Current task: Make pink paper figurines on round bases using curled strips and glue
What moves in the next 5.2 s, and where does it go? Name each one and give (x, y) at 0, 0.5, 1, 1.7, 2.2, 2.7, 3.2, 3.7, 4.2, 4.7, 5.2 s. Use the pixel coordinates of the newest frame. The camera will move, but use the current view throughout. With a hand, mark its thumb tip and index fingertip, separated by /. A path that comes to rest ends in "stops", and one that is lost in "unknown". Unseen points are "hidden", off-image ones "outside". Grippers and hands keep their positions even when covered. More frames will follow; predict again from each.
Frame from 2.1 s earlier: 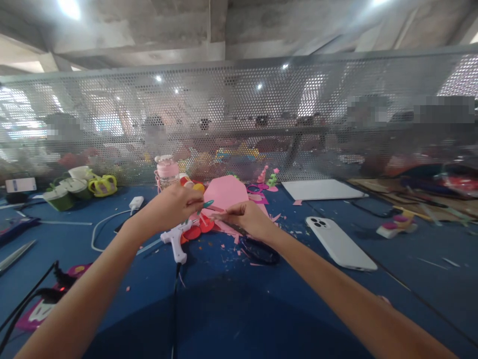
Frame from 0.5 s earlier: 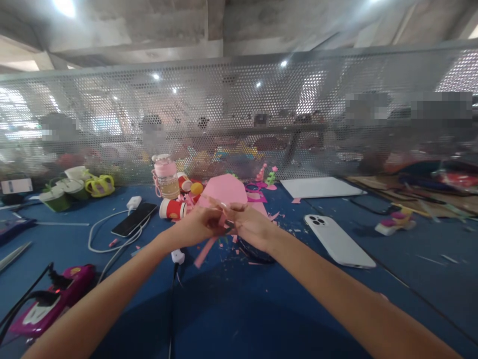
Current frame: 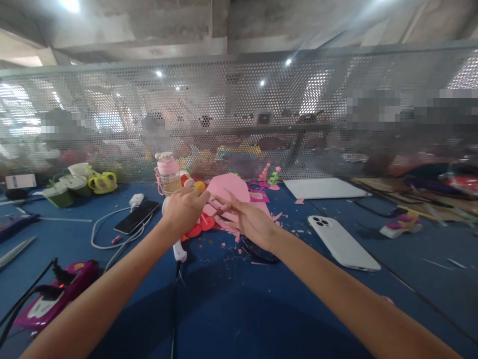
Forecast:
pink paper strip: (214, 202) (215, 208) (210, 215) (220, 204) (222, 206) (223, 207) (212, 207) (211, 194) (210, 203) hidden hidden
left hand: (203, 196)/(203, 203) (206, 194)/(203, 203) (205, 217)/(204, 216) (212, 214)/(210, 221) (217, 224)/(224, 224) (216, 218)/(218, 215) (208, 195)/(217, 194) (196, 174)/(213, 176) (206, 184)/(204, 176) (230, 212)/(237, 209) (230, 221)/(242, 222)
right hand: (226, 195)/(218, 198) (221, 216)/(224, 223) (213, 230)/(219, 236) (220, 220)/(214, 209) (227, 201)/(222, 201) (224, 204)/(223, 204) (215, 216)/(211, 225) (215, 214)/(209, 214) (211, 222)/(205, 221) (254, 180)/(214, 196) (234, 190)/(219, 192)

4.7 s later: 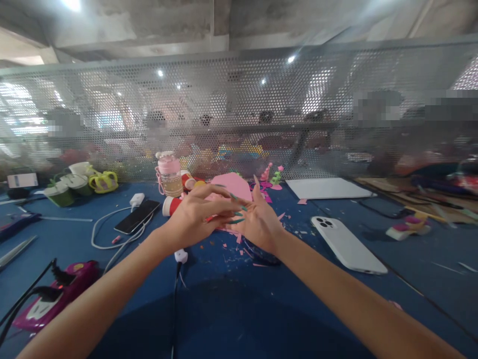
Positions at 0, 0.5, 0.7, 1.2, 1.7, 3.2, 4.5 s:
left hand: (232, 213)/(239, 210) (231, 222)/(244, 223) (239, 231)/(244, 217) (223, 190)/(232, 210) (227, 214)/(226, 213) (210, 207)/(225, 206) (220, 245)/(226, 239)
right hand: (256, 180)/(215, 196) (235, 190)/(220, 192) (236, 188)/(224, 193) (226, 207)/(223, 208) (213, 228)/(213, 214) (215, 215)/(208, 208) unknown

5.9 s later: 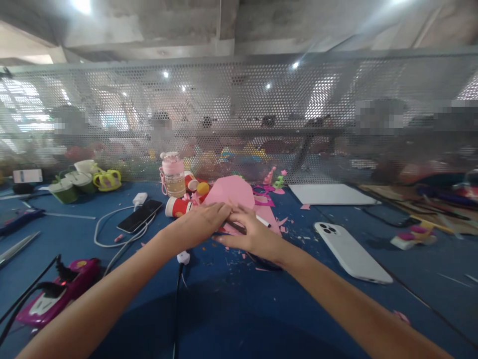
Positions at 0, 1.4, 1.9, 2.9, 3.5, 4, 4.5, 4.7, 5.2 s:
left hand: (217, 223)/(225, 221) (213, 216)/(214, 218) (218, 206)/(233, 190) (222, 220)/(224, 245) (217, 225)/(217, 236) (218, 245)/(212, 253) (204, 236)/(205, 241) (203, 242)/(204, 247) (216, 237)/(220, 240)
right hand: (216, 239)/(208, 221) (231, 226)/(207, 228) (216, 218)/(206, 210) (214, 256)/(218, 264) (221, 236)/(223, 230) (223, 265)/(211, 244) (224, 243)/(216, 238) (225, 255)/(213, 250) (233, 257)/(212, 243)

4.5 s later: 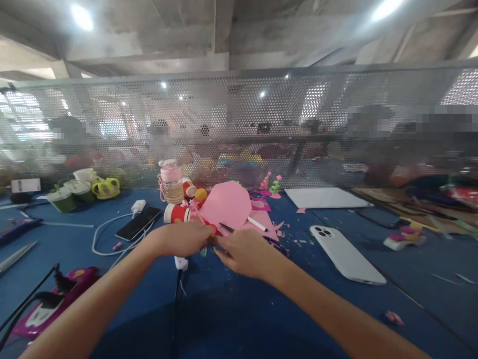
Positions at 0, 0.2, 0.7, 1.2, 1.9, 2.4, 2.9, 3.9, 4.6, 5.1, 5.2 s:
left hand: (202, 242)/(203, 246) (201, 248)/(203, 253) (214, 242)/(218, 245) (216, 221)/(215, 223) (220, 228)/(222, 230) (222, 230)/(222, 233) (223, 226)/(226, 224) (221, 217)/(223, 217) (229, 219)/(226, 214) (229, 221)/(228, 206) (228, 222)/(229, 206)
right hand: (221, 248)/(214, 244) (223, 260)/(212, 256) (230, 261)/(210, 249) (224, 238)/(206, 229) (239, 219)/(249, 231) (239, 222)/(245, 233) (241, 218)/(249, 225) (238, 213)/(249, 220) (233, 214)/(228, 221) (237, 205)/(217, 214) (237, 204)/(217, 215)

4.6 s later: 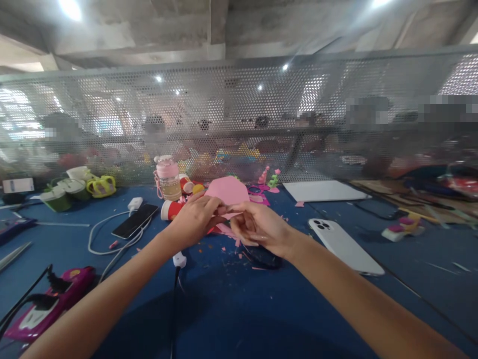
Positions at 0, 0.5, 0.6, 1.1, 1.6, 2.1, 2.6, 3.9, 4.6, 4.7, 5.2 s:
pink paper strip: (227, 211) (223, 208) (224, 209) (224, 204) (226, 205) (225, 214) (227, 212) (225, 230) (222, 239) (222, 239) (222, 244)
left hand: (226, 215)/(223, 210) (226, 217)/(225, 202) (226, 218)/(226, 202) (223, 211)/(222, 202) (221, 216)/(220, 199) (226, 224)/(230, 209) (227, 225)/(228, 212) (238, 237)/(235, 223) (237, 232)/(236, 230) (236, 232)/(235, 229) (220, 233)/(226, 238)
right hand: (230, 209)/(225, 217) (234, 200)/(214, 210) (234, 199)/(213, 211) (233, 195)/(236, 212) (232, 201)/(236, 216) (226, 215)/(228, 226) (227, 207)/(240, 224) (225, 222)/(239, 233) (227, 213)/(230, 216) (227, 213)/(224, 209) (224, 227)/(211, 194)

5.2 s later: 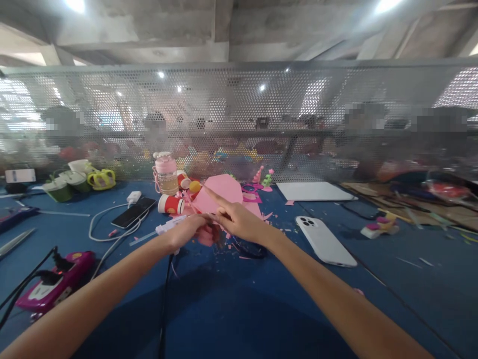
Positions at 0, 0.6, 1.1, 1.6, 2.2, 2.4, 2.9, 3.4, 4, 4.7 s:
pink paper strip: (212, 233) (193, 269) (165, 231) (169, 259) (185, 249) (187, 250) stops
white hot glue gun: (171, 226) (171, 226) (169, 239) (167, 217) (223, 232) (222, 234) stops
left hand: (211, 224)/(216, 229) (201, 253)/(202, 261) (168, 213)/(170, 221) (167, 244)/(176, 252) (189, 233)/(189, 243) (191, 235)/(192, 244) (193, 238)/(194, 250) stops
right hand: (214, 218)/(205, 189) (194, 238)/(189, 214) (169, 248)/(171, 233) (171, 224)/(170, 228) (218, 239)/(219, 250) (214, 239)/(218, 252) stops

